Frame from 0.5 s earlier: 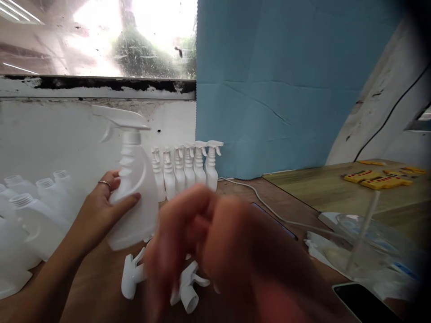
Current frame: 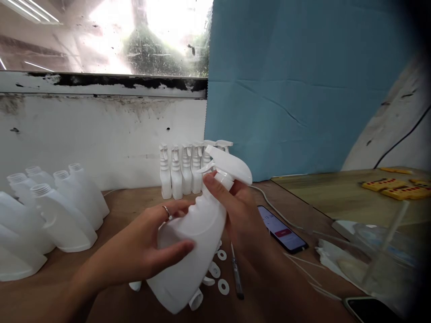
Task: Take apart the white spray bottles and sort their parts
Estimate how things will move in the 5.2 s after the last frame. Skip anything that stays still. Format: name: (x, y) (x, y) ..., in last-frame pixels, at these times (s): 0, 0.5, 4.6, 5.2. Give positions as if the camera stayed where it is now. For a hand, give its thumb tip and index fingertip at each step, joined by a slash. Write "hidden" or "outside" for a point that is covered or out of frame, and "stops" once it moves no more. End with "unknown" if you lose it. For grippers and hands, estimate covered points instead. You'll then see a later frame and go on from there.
white plastic bottle: (190, 251) (195, 236) (37, 241) (37, 241)
white trigger spray head: (228, 167) (223, 182) (217, 203) (184, 278)
small screwdriver: (236, 274) (236, 274) (236, 274) (231, 243)
left hand: (193, 243)/(194, 205) (207, 262)/(205, 230) unknown
right hand: (206, 175)/(206, 178) (196, 186)/(203, 199) (220, 212)/(216, 202) (226, 277)/(207, 265)

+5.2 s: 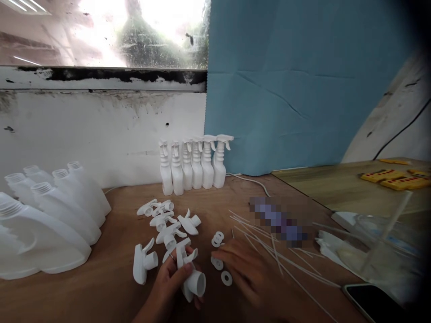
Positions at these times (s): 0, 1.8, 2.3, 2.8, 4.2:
white trigger spray head: (189, 273) (195, 286) (196, 289) hidden (200, 295)
small screwdriver: (234, 237) (231, 305) (255, 296) (203, 306) (257, 272)
left hand: (192, 261)/(192, 253) (204, 270)/(198, 271) (207, 274)/(199, 274) unknown
right hand: (230, 270)/(210, 259) (228, 300)/(242, 315) (231, 291)/(241, 305) (216, 321)/(199, 305) (233, 255)/(230, 271)

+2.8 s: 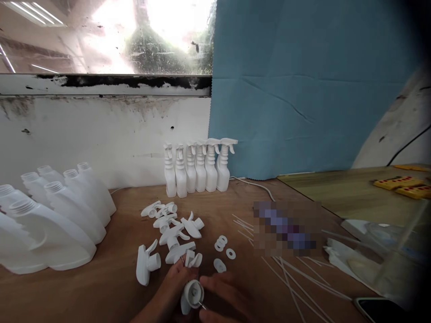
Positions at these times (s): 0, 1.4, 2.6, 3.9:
white trigger spray head: hidden (202, 299) (193, 298) hidden
white plastic bottle: (170, 179) (170, 179) (170, 179) (228, 294)
white trigger spray head: (168, 148) (168, 148) (168, 148) (265, 243)
small screwdriver: (205, 309) (261, 277) (262, 280) (279, 270)
white ring washer: hidden (220, 261) (221, 241) (221, 241)
right hand: outside/(202, 307) (236, 259)/(234, 275) (241, 259)/(235, 262) (257, 256)/(244, 258)

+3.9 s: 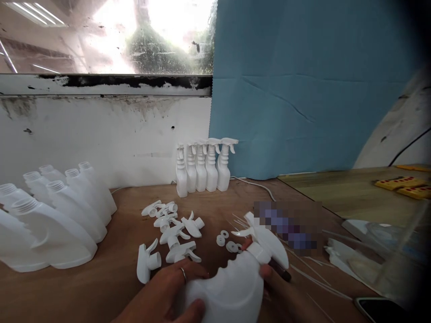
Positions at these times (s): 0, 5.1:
white plastic bottle: (228, 292) (8, 270)
white trigger spray head: (265, 241) (220, 261)
small screwdriver: (279, 269) (266, 270)
left hand: (198, 302)/(209, 275) (202, 290)/(215, 282)
right hand: (258, 256)/(244, 257) (243, 269)/(240, 256)

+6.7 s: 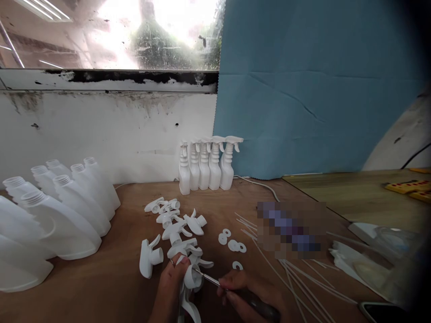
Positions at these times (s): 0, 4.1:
small screwdriver: (241, 294) (260, 280)
right hand: (231, 293)/(223, 291) (250, 272)/(233, 263)

